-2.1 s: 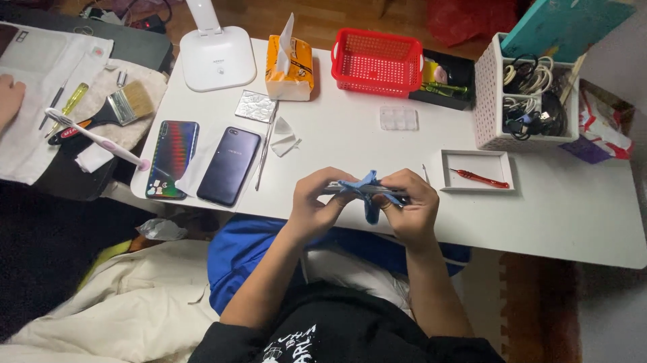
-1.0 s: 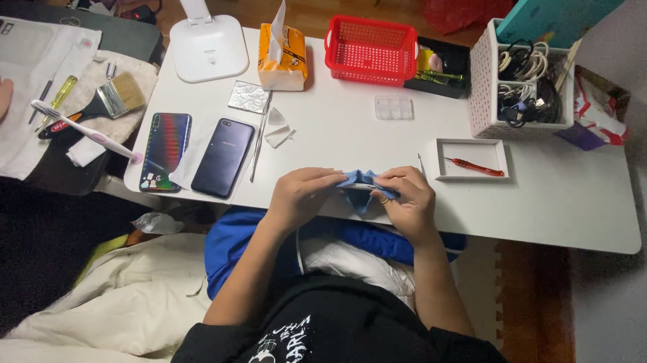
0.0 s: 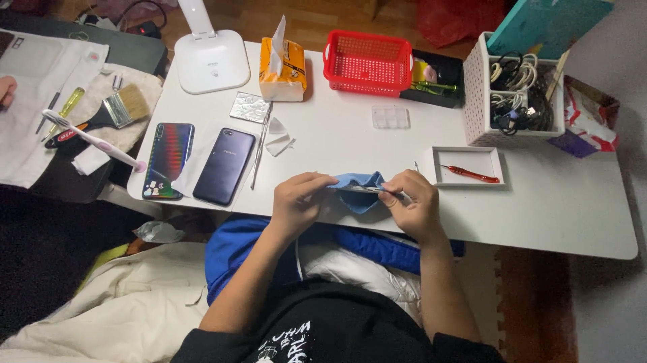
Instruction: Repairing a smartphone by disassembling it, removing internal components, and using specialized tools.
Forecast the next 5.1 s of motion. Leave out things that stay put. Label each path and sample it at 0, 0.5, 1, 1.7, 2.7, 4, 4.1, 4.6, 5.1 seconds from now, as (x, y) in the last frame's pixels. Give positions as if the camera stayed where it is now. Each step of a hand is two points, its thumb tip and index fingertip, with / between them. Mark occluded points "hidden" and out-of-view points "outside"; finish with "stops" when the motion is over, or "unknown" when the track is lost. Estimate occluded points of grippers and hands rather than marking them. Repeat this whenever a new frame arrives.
white smartphone: (359, 189) (356, 192) (349, 197) (354, 196) (357, 194) (353, 184) (354, 182) (365, 150) (361, 176)
blue microfiber cloth: (359, 188) (358, 184) (347, 187) (349, 183) (351, 171) (356, 168) (355, 172) (354, 180) (354, 180)
left hand: (329, 189)/(339, 181) (354, 191)/(355, 191) (315, 196)/(326, 187) (356, 209)/(367, 200) (317, 202)/(337, 178) (316, 191)/(321, 166) (320, 191)/(324, 167) (324, 201)/(331, 195) (332, 200)/(319, 206)
right hand: (377, 189)/(383, 192) (359, 193)/(361, 193) (362, 202)/(367, 185) (362, 199)/(378, 175) (387, 188)/(383, 186) (362, 197)/(365, 186) (368, 188)/(370, 180) (378, 153)/(382, 152) (378, 146)/(372, 154)

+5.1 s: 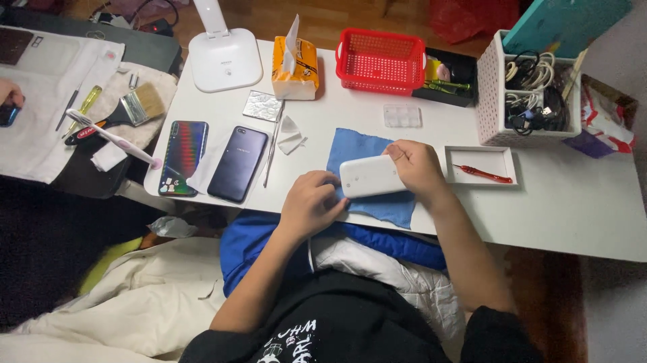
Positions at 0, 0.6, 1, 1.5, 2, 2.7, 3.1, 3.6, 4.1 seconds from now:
white smartphone: (373, 175) (369, 182) (368, 180) (368, 181) (368, 181) (367, 194) (360, 223) (233, 172) (216, 155)
left hand: (344, 199)/(332, 205) (345, 208)/(344, 180) (346, 205)/(345, 177) (350, 199)/(340, 178) (355, 205)/(349, 174) (375, 227)/(382, 212) (353, 250)/(364, 240) (250, 183)/(245, 174) (218, 173)/(208, 170)
right hand: (390, 145)/(384, 154) (343, 163)/(345, 150) (345, 159)/(344, 145) (348, 146)/(346, 143) (348, 141)/(345, 140) (350, 140)/(345, 138) stops

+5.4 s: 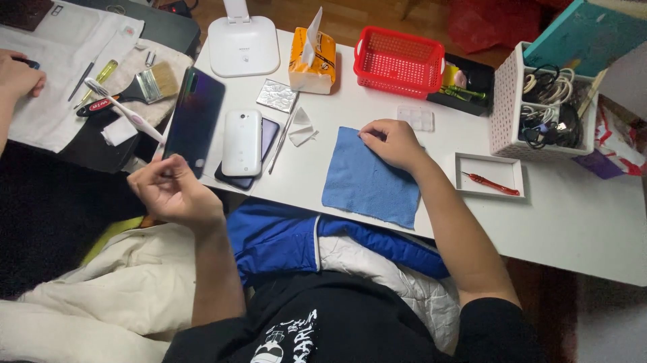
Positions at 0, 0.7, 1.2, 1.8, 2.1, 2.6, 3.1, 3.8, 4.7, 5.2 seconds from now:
white smartphone: (242, 143) (242, 143) (242, 143) (211, 130) (205, 133) stops
iridescent phone back cover with stickers: (194, 121) (391, 177) (382, 177) stops
black smartphone body with orange flex cables: (194, 121) (390, 177) (381, 177) stops
long metal tweezers: (282, 135) (282, 135) (282, 135) (282, 135) (288, 133) (324, 184) (386, 135) (443, 115) (441, 110) (437, 111)
crumpled white tissue: (301, 128) (301, 128) (301, 128) (301, 128) (301, 128) (340, 144) (380, 133) (309, 108) stops
dark blue Oppo smartphone: (255, 152) (255, 152) (255, 152) (248, 138) (237, 142) stops
left hand: (172, 156)/(171, 162) (389, 217)/(392, 178) (326, 177)/(316, 155) (243, 146)/(236, 130) (285, 158)/(275, 148) (304, 216)/(310, 215) (368, 143)/(372, 149) (360, 127)/(361, 115) (397, 186)/(386, 137) (396, 186)/(384, 138)
right hand: (363, 132)/(360, 133) (397, 103)/(376, 115) (368, 121)/(365, 130) (368, 122)/(365, 130) (367, 121)/(364, 129) (370, 122)/(366, 128) (374, 128)/(400, 93) (414, 98)/(401, 126) (424, 91)/(411, 124) (415, 92)/(406, 128)

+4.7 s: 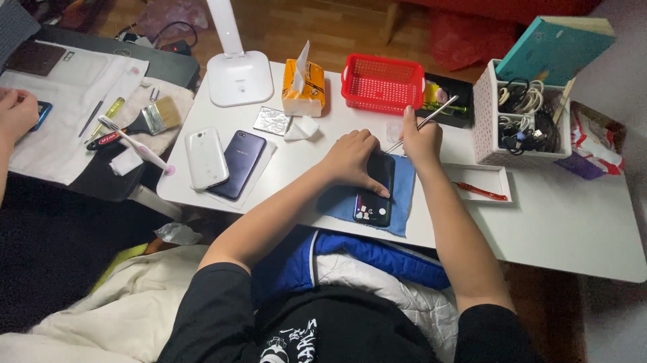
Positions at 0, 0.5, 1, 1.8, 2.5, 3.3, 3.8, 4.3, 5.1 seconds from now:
left hand: (388, 196)/(375, 151) (387, 196)/(374, 151) (388, 196)/(375, 152) (388, 196)/(378, 149) (387, 196)/(385, 143) (389, 196)/(393, 139) (392, 196)/(396, 138) (394, 195)/(396, 136) (394, 174)/(392, 124)
right hand: (407, 107)/(398, 138) (398, 108)/(393, 141) (390, 110)/(389, 142) (397, 111)/(391, 141) (400, 109)/(393, 139) (398, 115)/(394, 138) (389, 116)/(388, 126) (392, 129)/(390, 113) (385, 129)/(390, 111)

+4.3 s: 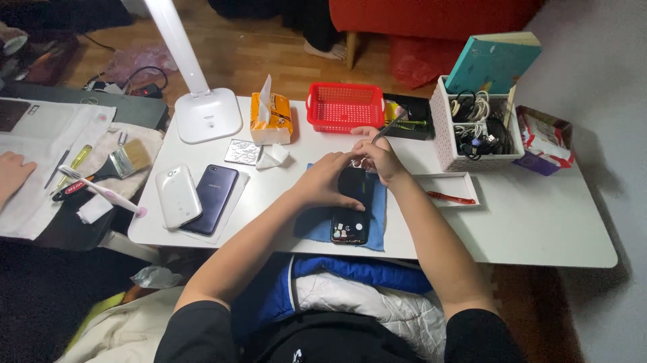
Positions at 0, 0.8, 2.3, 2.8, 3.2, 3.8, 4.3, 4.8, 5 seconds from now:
iridescent phone back cover with stickers: (350, 204) (348, 200) (346, 194) (345, 193) (345, 193) (344, 191) (294, 143) (308, 146) (312, 126)
long metal tweezers: (378, 137) (375, 130) (376, 133) (377, 133) (381, 130) (385, 129) (393, 125) (386, 130) (386, 129)
left hand: (364, 211)/(360, 154) (363, 191)/(355, 143) (357, 185)/(350, 156) (357, 184)/(350, 155) (356, 183)/(350, 155) (355, 181)/(349, 153) (288, 112)/(274, 104) (288, 113)/(281, 115) (287, 122)/(275, 112)
right hand: (357, 149)/(354, 134) (351, 149)/(354, 132) (359, 143)/(363, 128) (361, 142)/(367, 131) (363, 140)/(370, 129) (367, 136)/(376, 126) (374, 129)/(383, 123) (374, 133)/(376, 128) (377, 130)/(377, 127)

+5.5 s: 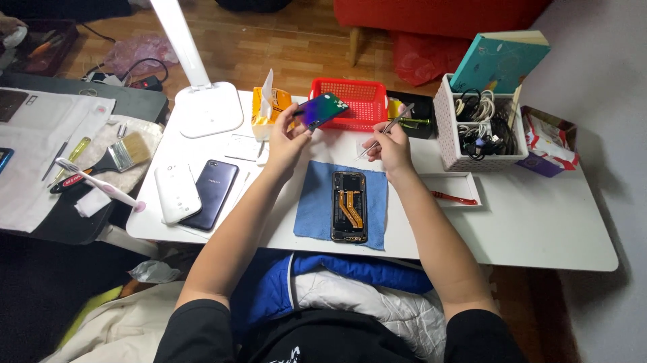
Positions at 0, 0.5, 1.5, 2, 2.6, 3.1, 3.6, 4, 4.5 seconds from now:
black smartphone body with orange flex cables: (350, 207) (350, 207) (350, 207) (350, 207) (349, 207) (350, 208) (342, 206) (332, 204) (333, 201)
long metal tweezers: (386, 130) (385, 130) (366, 137) (441, 218) (380, 195) (379, 202) (379, 203) (380, 201) (382, 197)
left hand: (312, 134)/(296, 104) (326, 137)/(322, 114) (333, 145)/(328, 145) (330, 231)/(325, 205) (352, 221)/(336, 186) (357, 258)/(353, 178) (343, 253)/(343, 173) (336, 251)/(333, 172) (337, 249)/(328, 173)
right hand: (376, 130)/(377, 127) (375, 128)/(376, 126) (369, 126)/(366, 133) (435, 205)/(427, 194) (370, 211)/(369, 198) (380, 217)/(368, 212) (379, 217)/(369, 213) (379, 216)/(371, 213) (381, 211)/(373, 208)

